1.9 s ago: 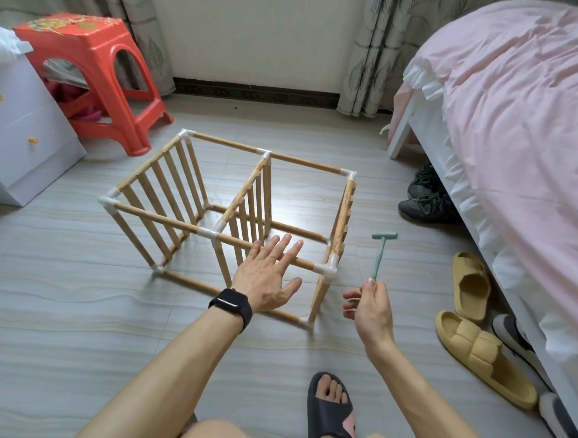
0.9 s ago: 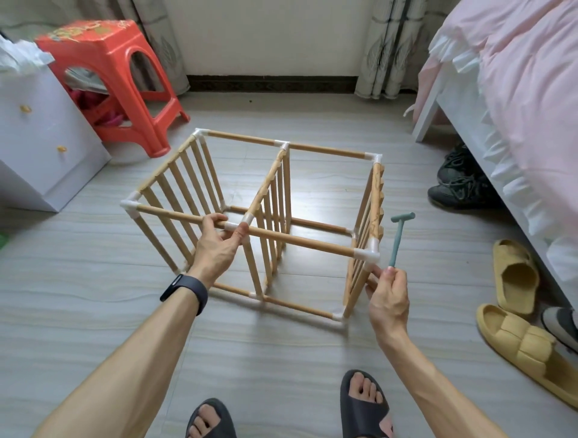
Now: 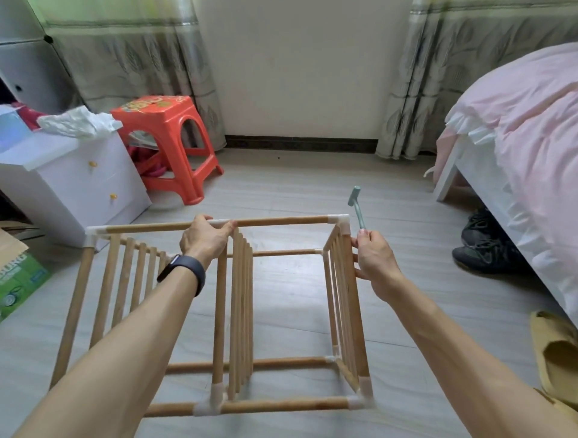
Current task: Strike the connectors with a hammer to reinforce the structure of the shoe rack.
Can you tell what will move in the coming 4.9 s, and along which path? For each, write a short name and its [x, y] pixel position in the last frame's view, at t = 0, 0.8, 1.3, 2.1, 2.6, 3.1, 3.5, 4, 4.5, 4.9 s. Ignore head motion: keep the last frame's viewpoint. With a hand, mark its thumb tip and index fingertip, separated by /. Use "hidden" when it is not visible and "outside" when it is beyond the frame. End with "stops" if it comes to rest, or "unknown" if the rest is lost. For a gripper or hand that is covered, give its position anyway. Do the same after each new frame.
wooden shoe rack: [237, 307] [224, 346] [211, 354] [223, 346] [226, 344] [227, 344] [227, 343] [226, 344] [225, 342] [223, 351]
small green hammer: [358, 211] [345, 244] [358, 285] [346, 263] [378, 220] [389, 225] [354, 245] [350, 232] [362, 261] [381, 329]
left hand: [234, 216]/[212, 217] [249, 263]/[232, 251] [364, 413]/[365, 357] [349, 334]/[338, 289] [359, 324]/[339, 286] [358, 325]/[338, 285] [359, 327]/[338, 287] [361, 327]/[339, 286] [361, 326]/[339, 287] [332, 377]/[332, 348]
right hand: [362, 226]/[351, 242] [354, 259]/[347, 272] [378, 305]/[374, 320] [364, 278]/[368, 292] [383, 261]/[380, 272] [382, 264]/[383, 275] [370, 264]/[374, 278] [368, 255]/[362, 271] [379, 274]/[375, 300] [387, 357]/[384, 392]

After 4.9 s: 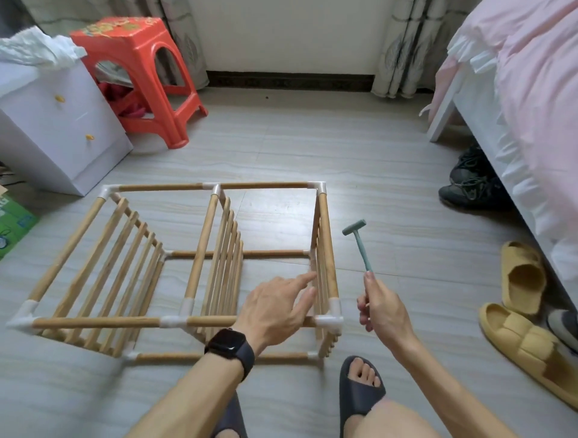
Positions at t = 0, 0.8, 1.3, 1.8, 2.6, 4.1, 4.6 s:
wooden shoe rack: [212, 271] [210, 249] stops
small green hammer: [361, 248] [344, 217] [349, 255] [351, 256] [339, 258] [388, 225] [367, 229]
left hand: [313, 287]/[315, 266] [300, 269]/[290, 234] [302, 284]/[283, 243] [303, 286]/[283, 245] [305, 293]/[286, 246] stops
right hand: [365, 272]/[360, 301] [355, 240]/[355, 267] [369, 279]/[369, 302] [389, 274]/[367, 288] [372, 266]/[365, 293] [384, 261]/[374, 286] [380, 264]/[370, 290]

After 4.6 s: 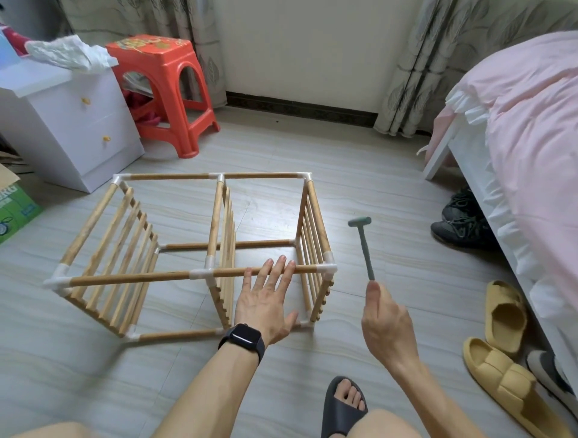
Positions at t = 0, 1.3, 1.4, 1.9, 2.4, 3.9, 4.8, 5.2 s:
wooden shoe rack: [218, 253] [225, 247] [230, 250] [231, 242] [231, 248] [229, 243] [229, 245] [236, 232]
small green hammer: [365, 250] [381, 179] [382, 186] [370, 199] [366, 223] [363, 207] [371, 195] [379, 251]
left hand: [298, 304]/[290, 258] [307, 185]/[307, 185] [314, 184]/[314, 185] [328, 225]/[321, 208] [343, 253]/[334, 227] [344, 254]/[333, 225] [342, 251]/[332, 223] [339, 213]/[330, 201]
right hand: [375, 283]/[364, 307] [338, 223]/[353, 220] [342, 220]/[357, 217] [334, 217]/[350, 220] [383, 242]/[384, 262] [379, 224]/[377, 246] [382, 218]/[374, 236] [395, 279]/[395, 301]

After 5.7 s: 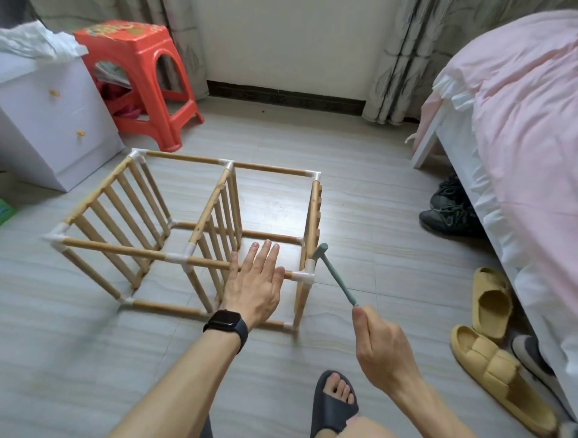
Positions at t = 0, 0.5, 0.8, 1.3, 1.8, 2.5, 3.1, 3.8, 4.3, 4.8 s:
wooden shoe rack: [210, 237] [208, 238] [208, 237] [209, 237] [215, 231] [276, 203] [247, 205] [234, 210] [237, 210] [238, 214]
small green hammer: [336, 276] [337, 274] [323, 283] [329, 278] [335, 266] [459, 96] [304, 61] [299, 142] [288, 197] [295, 155]
left hand: [279, 265]/[275, 241] [280, 263]/[275, 239] [280, 263]/[275, 240] [281, 262]/[276, 243] [287, 269]/[287, 265] [329, 143]/[328, 137] [212, 177]/[209, 168] [231, 209]/[225, 209] [246, 217]/[220, 159] [244, 217]/[221, 160]
right hand: [358, 308]/[357, 330] [357, 305]/[354, 327] [347, 313]/[348, 333] [344, 311]/[345, 330] [296, 303]/[314, 298] [378, 157]/[403, 156] [276, 152]/[298, 133] [298, 184]/[309, 212] [325, 223]/[339, 269] [321, 199]/[323, 249]

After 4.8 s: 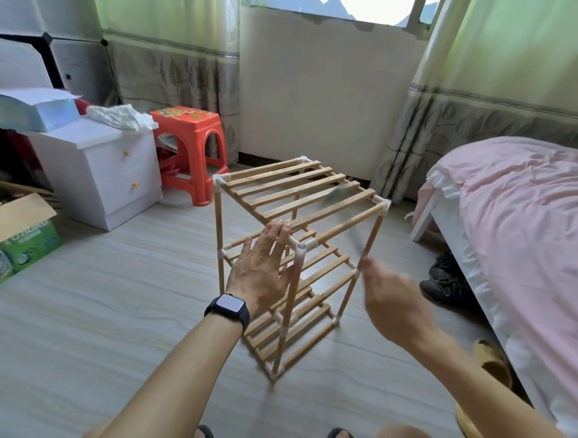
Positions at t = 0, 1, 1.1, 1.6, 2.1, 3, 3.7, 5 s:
wooden shoe rack: [291, 260] [303, 265] [311, 265] [323, 267] [321, 267] [298, 274] [313, 275] [315, 274]
small green hammer: [348, 226] [388, 252] [403, 259] [448, 240] [428, 250] [388, 231] [432, 240] [430, 242]
left hand: [295, 263]/[285, 222] [354, 274]/[339, 243] [369, 281]/[361, 246] [370, 282]/[373, 241] [369, 283]/[372, 241] [305, 272]/[284, 244] [377, 246]/[368, 217] [369, 241]/[361, 221]
right hand: [364, 252]/[360, 285] [411, 279]/[417, 315] [426, 288]/[431, 325] [470, 281]/[461, 313] [449, 286]/[443, 320] [398, 258]/[390, 287] [453, 260]/[447, 291] [457, 260]/[444, 284]

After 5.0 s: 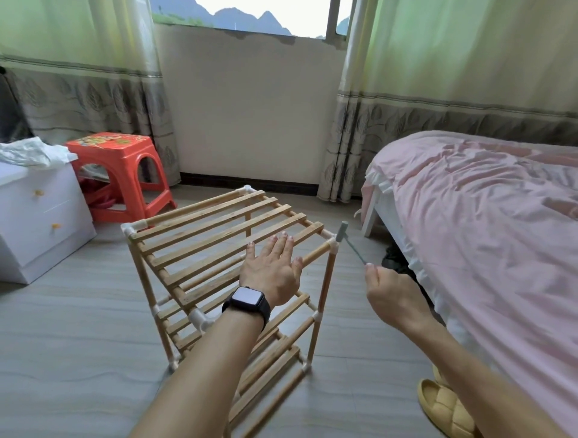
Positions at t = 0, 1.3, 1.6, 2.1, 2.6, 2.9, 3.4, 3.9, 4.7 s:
wooden shoe rack: [239, 303] [236, 297] [229, 298] [271, 287] [287, 300] [286, 301] [287, 301] [278, 296] [286, 291]
small green hammer: [353, 247] [316, 221] [293, 232] [296, 208] [286, 302] [323, 235] [287, 285] [288, 245] [286, 222]
left hand: [297, 255]/[290, 234] [241, 225]/[236, 204] [160, 232]/[133, 223] [240, 274]/[225, 268] [262, 300]/[251, 247] [261, 299]/[249, 247] [262, 301]/[249, 249] [258, 308]/[259, 288] [226, 251]/[240, 223]
right hand: [378, 261]/[372, 286] [315, 253]/[316, 279] [264, 269]/[277, 274] [327, 226]/[327, 249] [315, 313]/[325, 346] [328, 283]/[324, 314] [314, 302]/[314, 333] [296, 284]/[302, 315] [301, 242]/[298, 268]

